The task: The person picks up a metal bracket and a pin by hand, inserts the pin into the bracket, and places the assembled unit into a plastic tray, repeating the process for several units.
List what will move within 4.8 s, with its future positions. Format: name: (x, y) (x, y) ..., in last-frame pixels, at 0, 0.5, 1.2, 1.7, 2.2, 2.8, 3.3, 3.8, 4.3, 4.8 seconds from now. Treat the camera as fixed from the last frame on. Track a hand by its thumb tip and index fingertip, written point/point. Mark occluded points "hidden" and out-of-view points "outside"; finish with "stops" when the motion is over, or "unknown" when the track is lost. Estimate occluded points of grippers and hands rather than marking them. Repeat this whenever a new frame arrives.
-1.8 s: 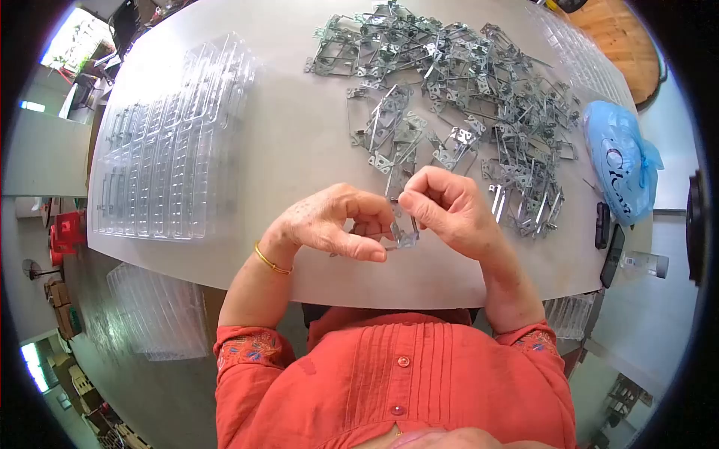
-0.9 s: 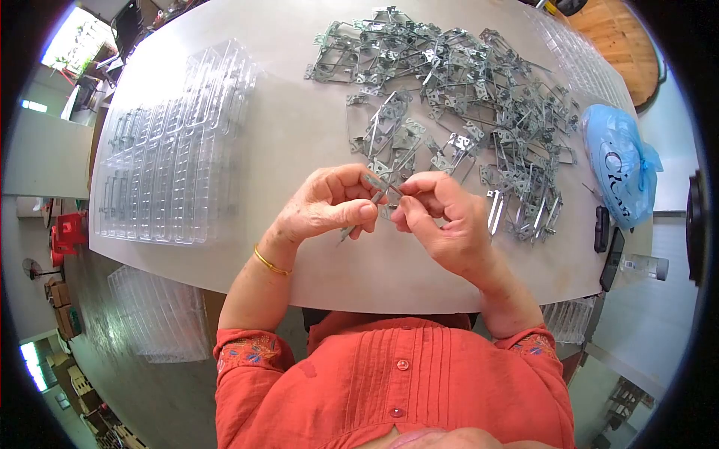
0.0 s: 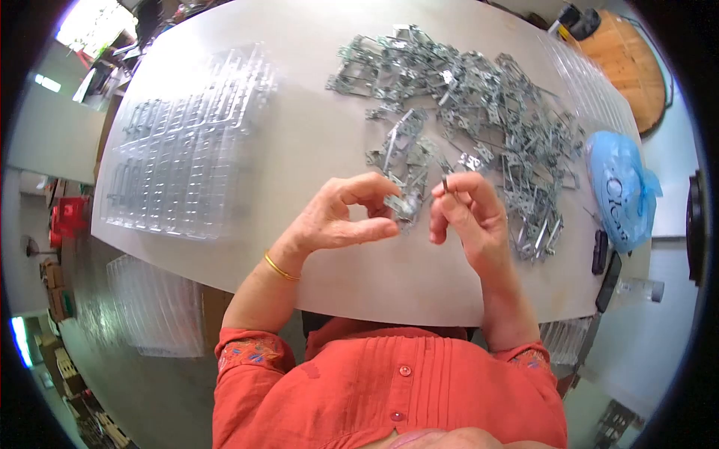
metal bracket: (401, 207) (395, 201) (389, 209) (393, 205) (395, 209) (386, 199) (319, 183) (115, 213) (124, 203) (130, 202)
thin metal pin: (445, 185) (421, 200) (410, 203) (431, 182) (426, 182) (421, 185) (375, 241) (336, 296) stops
left hand: (394, 229)/(398, 198) (396, 219)/(401, 174) (397, 213)/(391, 201) (391, 204)/(390, 204) (402, 218)/(402, 206) (401, 207)/(400, 198) (340, 180)/(336, 171) (117, 206)/(120, 207) (132, 196)/(133, 196) (139, 196)/(139, 196)
right hand: (447, 200)/(442, 194) (426, 213)/(426, 204) (416, 210)/(420, 202) (434, 194)/(434, 184) (432, 191)/(433, 186) (427, 198)/(427, 188) (383, 246)/(383, 243) (351, 299)/(351, 295) stops

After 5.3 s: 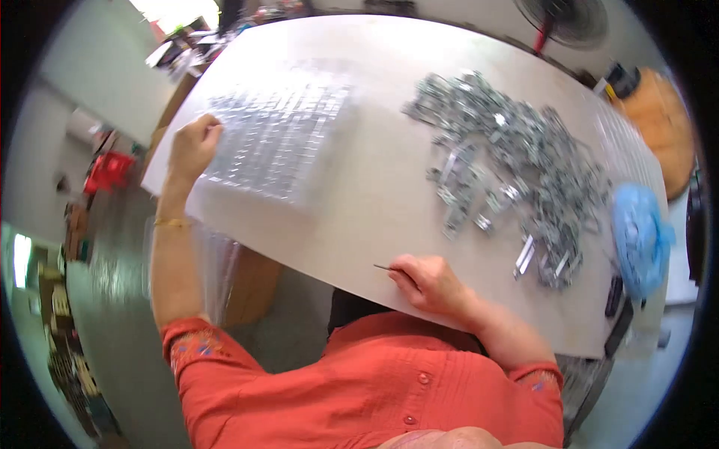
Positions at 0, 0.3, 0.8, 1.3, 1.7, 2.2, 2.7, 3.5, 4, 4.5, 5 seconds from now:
thin metal pin: (384, 267) (385, 277) (383, 290) (386, 289) (384, 288) (384, 289) (459, 210) (468, 166) (473, 161) (464, 173) (489, 173)
metal bracket: (461, 189) (461, 189) (461, 189) (465, 182) (466, 177) (462, 156) (460, 165) (466, 170) (467, 173) (464, 180) (454, 187)
left hand: (220, 125)/(220, 124) (359, 160)/(358, 155) (455, 199)/(449, 196) (443, 201)/(456, 190) (452, 199)/(460, 191) (455, 190)/(460, 174) (451, 198)/(454, 185) (446, 204)/(446, 197) (450, 195)/(446, 176) (442, 176)/(451, 202) (438, 182)/(456, 184)
right hand: (396, 274)/(401, 269) (396, 283)/(402, 278) (401, 295)/(408, 291) (403, 294)/(411, 291) (400, 293)/(408, 289) (398, 294)/(410, 290) (465, 221)/(470, 215) (473, 174)/(476, 169) (475, 169)/(476, 167) (467, 183)/(469, 179) (493, 188)/(494, 183)

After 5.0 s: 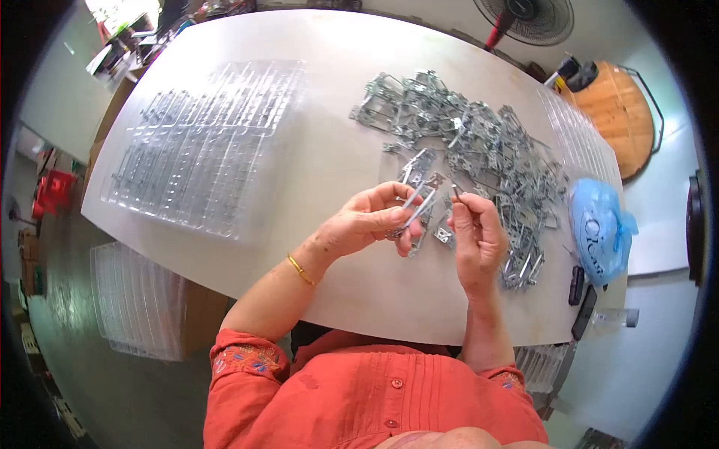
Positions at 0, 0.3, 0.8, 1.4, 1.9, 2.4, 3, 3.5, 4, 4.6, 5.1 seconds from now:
thin metal pin: (456, 192) (452, 200) (452, 203) (446, 204) (462, 208) (448, 203) (446, 205) (445, 226) (457, 210) (449, 212) (442, 216)
metal bracket: (417, 207) (422, 212) (422, 210) (428, 218) (427, 234) (415, 209) (427, 218) (424, 243) (422, 255) (416, 216) (422, 227)
left hand: (402, 207)/(419, 205) (407, 217)/(427, 209) (413, 221)/(421, 202) (415, 236)/(421, 210) (417, 249)/(427, 227) (403, 203)/(420, 207) (411, 222)/(420, 215) (412, 252)/(422, 237) (412, 263)/(422, 253) (407, 214)/(424, 216) (415, 241)/(427, 221)
right hand: (461, 207)/(462, 202) (457, 214)/(462, 207) (458, 216)/(462, 210) (452, 216)/(448, 205) (466, 216)/(465, 216) (454, 214)/(451, 211) (456, 213)/(449, 209) (451, 222)/(448, 229) (463, 211)/(460, 220) (458, 222)/(468, 218) (454, 223)/(445, 228)

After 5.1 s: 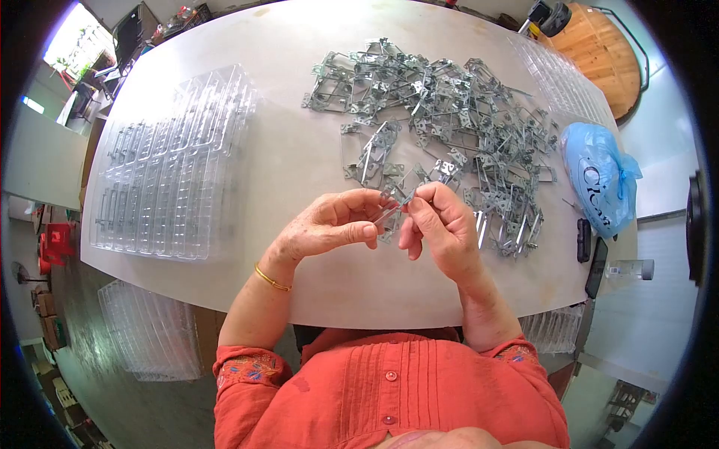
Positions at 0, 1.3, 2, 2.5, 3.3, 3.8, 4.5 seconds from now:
thin metal pin: (403, 195) (426, 196) (409, 186) (407, 188) (394, 197) (394, 197) (415, 181)
metal bracket: (384, 211) (375, 207) (378, 194) (380, 196) (385, 209) (385, 213) (369, 190)
left hand: (376, 230)/(391, 203) (341, 198)/(375, 181) (357, 196)/(365, 209) (364, 207)/(367, 215) (375, 227)/(374, 226) (376, 226)/(373, 225) (348, 191)/(349, 209)
right hand: (418, 201)/(411, 208) (423, 206)/(439, 196) (418, 198)/(422, 196) (417, 199)/(421, 199) (411, 201)/(409, 197) (416, 195)/(417, 190) (429, 194)/(443, 186)

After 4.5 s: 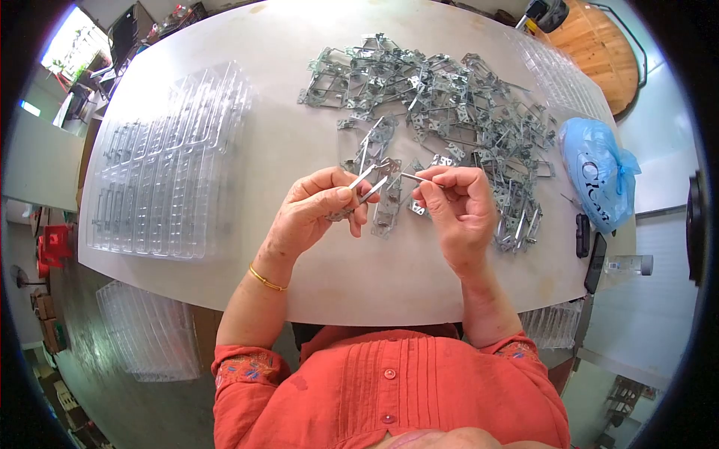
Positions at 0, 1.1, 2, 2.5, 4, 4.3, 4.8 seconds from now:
thin metal pin: (412, 176) (405, 183) (419, 205) (409, 187) (403, 200) (401, 203) (409, 203)
metal bracket: (366, 185) (371, 197) (385, 233) (373, 197) (395, 190) (398, 189) (378, 168)
left hand: (345, 186)/(346, 205) (357, 210)/(361, 221) (368, 240)/(365, 250) (356, 201)/(356, 218) (371, 206)/(372, 175) (368, 201)/(373, 190) (352, 182)/(351, 181)
right hand: (427, 189)/(441, 180) (418, 189)/(417, 204) (428, 177)/(423, 187) (423, 196)/(435, 193) (416, 193)/(429, 194) (418, 194)/(432, 194) (427, 188)/(433, 187)

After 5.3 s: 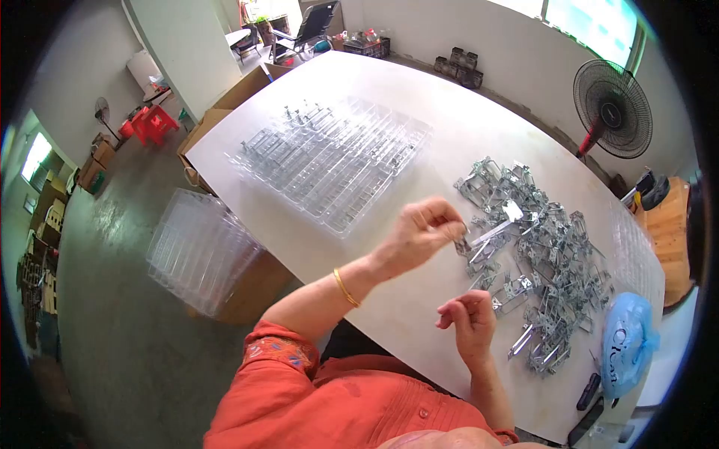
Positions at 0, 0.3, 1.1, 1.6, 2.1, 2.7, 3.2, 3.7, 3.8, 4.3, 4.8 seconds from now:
metal bracket: (490, 230) (369, 109) (321, 113) (326, 113) (328, 111) hidden hidden hidden hidden hidden hidden
left hand: (462, 229)/(460, 228) (348, 115)/(346, 116) (315, 115)/(316, 116) (318, 118)/(318, 118) (323, 121)/(322, 118) (319, 104)/(320, 100) (319, 86)/(330, 80) (447, 211)/(452, 206) (461, 229)/(466, 222) (486, 289)/(490, 274) (493, 296)/(501, 276)
right hand: (454, 303)/(462, 300) (419, 324)/(428, 316) (417, 322)/(425, 314) (417, 322)/(426, 314) (417, 322)/(426, 313) (418, 322)/(426, 314) (421, 317)/(430, 311) (421, 320)/(429, 313) (421, 320)/(429, 315) (438, 337)/(447, 334) (442, 339)/(450, 336)

